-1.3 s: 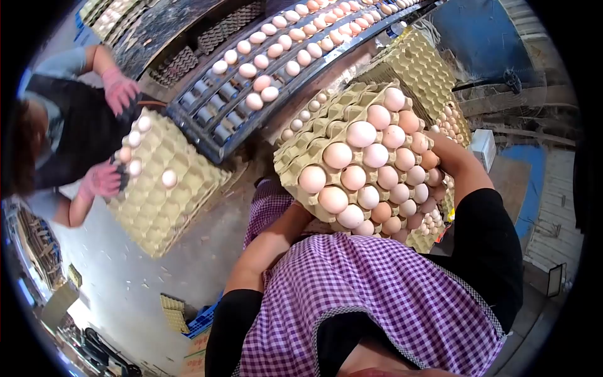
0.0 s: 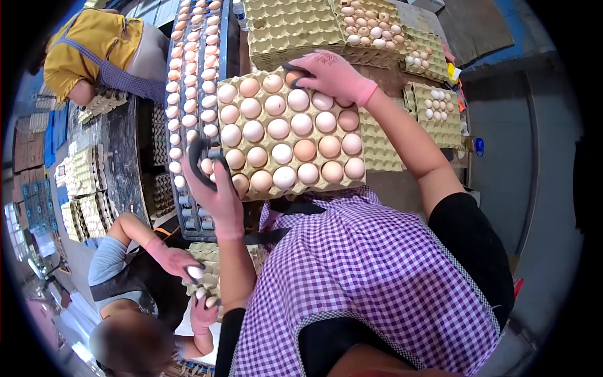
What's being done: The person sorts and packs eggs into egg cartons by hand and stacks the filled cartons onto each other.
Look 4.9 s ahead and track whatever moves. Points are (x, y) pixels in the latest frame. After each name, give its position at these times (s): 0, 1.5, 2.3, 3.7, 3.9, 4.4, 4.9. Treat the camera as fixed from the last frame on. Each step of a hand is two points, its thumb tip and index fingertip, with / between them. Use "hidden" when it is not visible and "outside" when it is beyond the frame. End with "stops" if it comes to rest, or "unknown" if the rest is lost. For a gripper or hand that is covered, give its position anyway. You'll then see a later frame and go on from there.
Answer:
handful of three brown and pale eggs: (298, 80) (298, 98) (409, 119) (380, 127) (382, 125) hidden hidden
handful of pale eggs: (236, 90) (227, 93) (231, 110) (352, 118) (359, 120) hidden hidden
left hand: (213, 163)/(191, 145) (227, 97)/(221, 82) (230, 117)/(227, 101) (357, 110)/(349, 104) (374, 121)/(368, 114) (367, 140)/(361, 106) (261, 116)/(255, 94)
right hand: (297, 83)/(290, 62) (300, 102)/(298, 89) (434, 119)/(402, 107) (382, 131)/(392, 124) (377, 134)/(384, 123) (332, 116)/(322, 94) (296, 117)/(292, 108)

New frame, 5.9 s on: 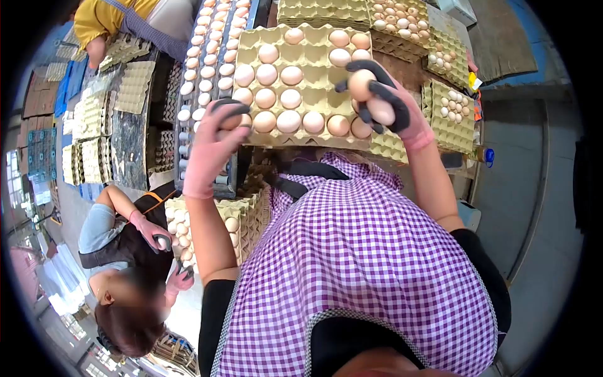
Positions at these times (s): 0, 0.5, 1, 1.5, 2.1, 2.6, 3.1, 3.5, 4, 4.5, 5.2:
handful of pink and brown eggs: (370, 97) (294, 116) (409, 133) (400, 128) (385, 113) hidden hidden hidden hidden hidden hidden
handful of cream eggs: (232, 120) (259, 111) (398, 123) (378, 110) (369, 116) hidden hidden hidden hidden hidden hidden
handful of brown and pink eggs: hidden hidden hidden hidden hidden hidden hidden hidden (345, 31) (397, 46) (408, 72)
pair of pale eggs: hidden hidden hidden hidden hidden hidden (241, 81) (239, 70) (194, 105) (322, 17) (290, 35)
left hand: (241, 131)/(236, 105) (260, 129)/(256, 98) (405, 131)/(393, 116) (379, 115)/(372, 102) (374, 126)/(360, 115) (306, 179)/(295, 169) (245, 94)/(224, 84) (241, 69)/(239, 52) (186, 80)/(194, 68) (345, 20)/(337, 4) (283, 18)/(295, 3)
right hand: (368, 89)/(346, 74) (294, 137)/(287, 114) (410, 137)/(415, 132) (399, 137)/(404, 127) (378, 118)/(381, 108) (374, 103)/(375, 92) (281, 36)/(276, 19) (268, 41)/(265, 19) (388, 37)/(390, 26) (404, 30)/(390, 28) (416, 65)/(400, 48)

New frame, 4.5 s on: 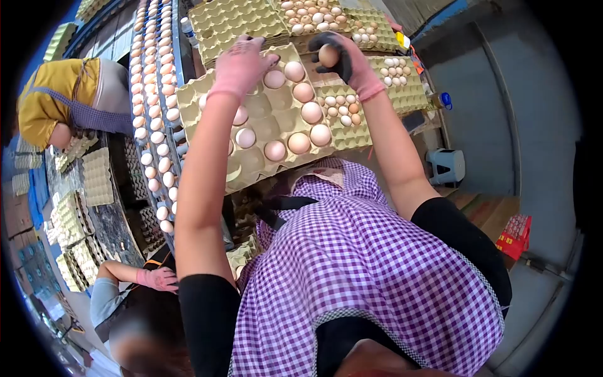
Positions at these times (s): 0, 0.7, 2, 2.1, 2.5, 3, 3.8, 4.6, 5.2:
handful of brown and pink eggs: (328, 55) (346, 76) (353, 130) (347, 127) (348, 128) (343, 126) hidden hidden hidden
pair of pale eggs: (247, 52) (227, 87) (328, 131) (324, 130) (325, 120) (320, 127) hidden hidden hidden
pair of pinkish eggs: hidden hidden hidden hidden hidden hidden (265, 155) (244, 138) (272, 79)
handful of three pale eggs: hidden hidden hidden hidden hidden hidden (203, 168) (164, 182) (152, 170)
left hand: (271, 48)/(257, 34) (216, 75)/(220, 53) (341, 135)/(331, 127) (335, 132)/(326, 124) (336, 121)/(327, 110) (309, 125)/(303, 122) (277, 202)/(263, 192) (174, 181)/(166, 167) (153, 161)/(143, 139)
right hand: (328, 35)/(314, 37) (351, 65)/(330, 54) (352, 134)/(355, 124) (345, 132)/(349, 123) (348, 132)/(350, 120) (352, 123)/(359, 112) (337, 129)/(329, 111) (223, 143)/(220, 134) (257, 76)/(243, 68)

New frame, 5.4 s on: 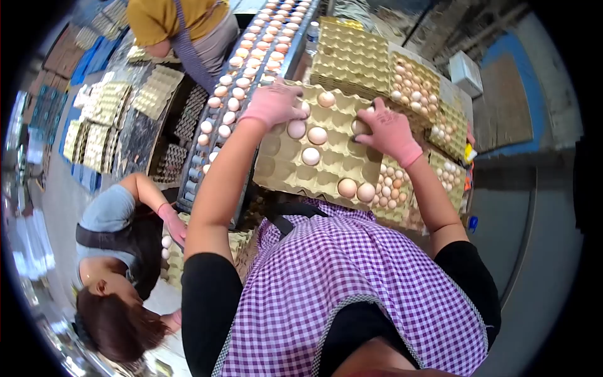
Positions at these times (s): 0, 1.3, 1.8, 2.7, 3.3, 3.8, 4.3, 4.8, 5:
pair of pinkish eggs: (364, 125) (402, 112) (436, 137) hidden hidden hidden hidden hidden hidden
handful of three pale eggs: (287, 106) (274, 115) (284, 121) (272, 123) (250, 186) (241, 167) (226, 179) (239, 167) (239, 167)
pair of whitish eggs: hidden hidden hidden (376, 113) (317, 114) (257, 118) (259, 88) (276, 86) hidden
left hand: (304, 115)/(298, 93) (274, 117)/(278, 107) (263, 121)/(285, 117) (243, 122)/(273, 109) (245, 185)/(245, 180) (247, 165)/(234, 163) (233, 179)/(225, 175) (240, 192)/(221, 191) (254, 186)/(232, 175)
right hand: (359, 138)/(363, 118) (414, 98)/(397, 89) (444, 131)/(441, 133) (380, 114)/(380, 101) (320, 119)/(314, 103) (256, 119)/(255, 108) (256, 87)/(245, 81) (277, 70)/(280, 68) (300, 46)/(292, 39)

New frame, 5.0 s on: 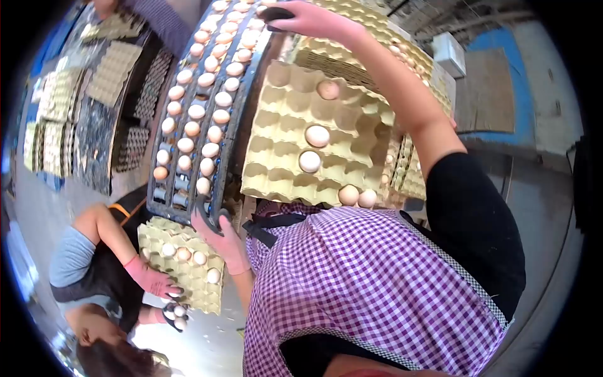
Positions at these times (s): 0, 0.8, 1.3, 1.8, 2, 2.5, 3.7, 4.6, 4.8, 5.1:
handful of white and pink eggs: (318, 135) (280, 147) (295, 175) (193, 204) (197, 208) (196, 223) hidden hidden hidden hidden
pair of light brown eggs: (358, 197) (351, 200) (346, 200) (230, 183) (204, 188) (211, 211) stops
cracked pale egg: hidden hidden hidden hidden hidden hidden outside outside outside (442, 50)
left hand: (222, 213)/(197, 202) (294, 134)/(292, 129) (293, 182)/(292, 159) (191, 203)/(187, 206) (204, 206)/(193, 206) (222, 234)/(209, 236) (233, 235)/(200, 242) (227, 239)/(207, 237) (231, 237)/(208, 231) (183, 204)/(152, 196)
right hand: (272, 29)/(262, 17) (362, 219)/(367, 195) (347, 219)/(345, 202) (234, 200)/(217, 171) (202, 196)/(190, 181) (211, 219)/(202, 211) (259, 4)/(258, 5) outside outside (442, 54)/(443, 51)

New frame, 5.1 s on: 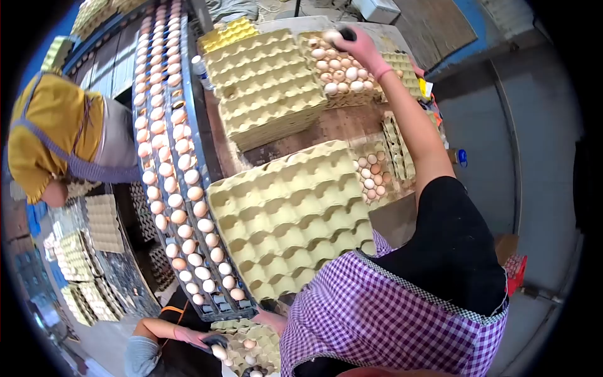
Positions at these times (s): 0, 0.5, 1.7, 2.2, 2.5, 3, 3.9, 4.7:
cardboard egg tray: (292, 219) (292, 219) (358, 86) (266, 90) (270, 95) (266, 106) (296, 156) (296, 156)
cracked pale egg: (333, 37) (348, 43) hidden hidden hidden hidden hidden hidden
brown egg: hidden hidden (344, 292) (279, 310) (278, 291) (277, 293) (221, 210) hidden
handful of three pale pink eggs: hidden hidden (299, 184) (299, 184) (299, 184) (299, 184) (302, 177) (325, 198)
left hand: (205, 306)/(184, 309) (248, 306)/(240, 296) (349, 297)/(349, 273) (282, 308)/(278, 297) (277, 288)/(272, 278) (270, 293)/(265, 282) (207, 222)/(213, 198) (296, 228)/(289, 213)
right hand: (334, 42)/(335, 35) (342, 40)/(345, 39) (399, 205)/(397, 162) (304, 112)/(281, 95) (310, 111)/(292, 95) (289, 123)/(276, 107) (317, 181)/(304, 172) (333, 198)/(319, 177)

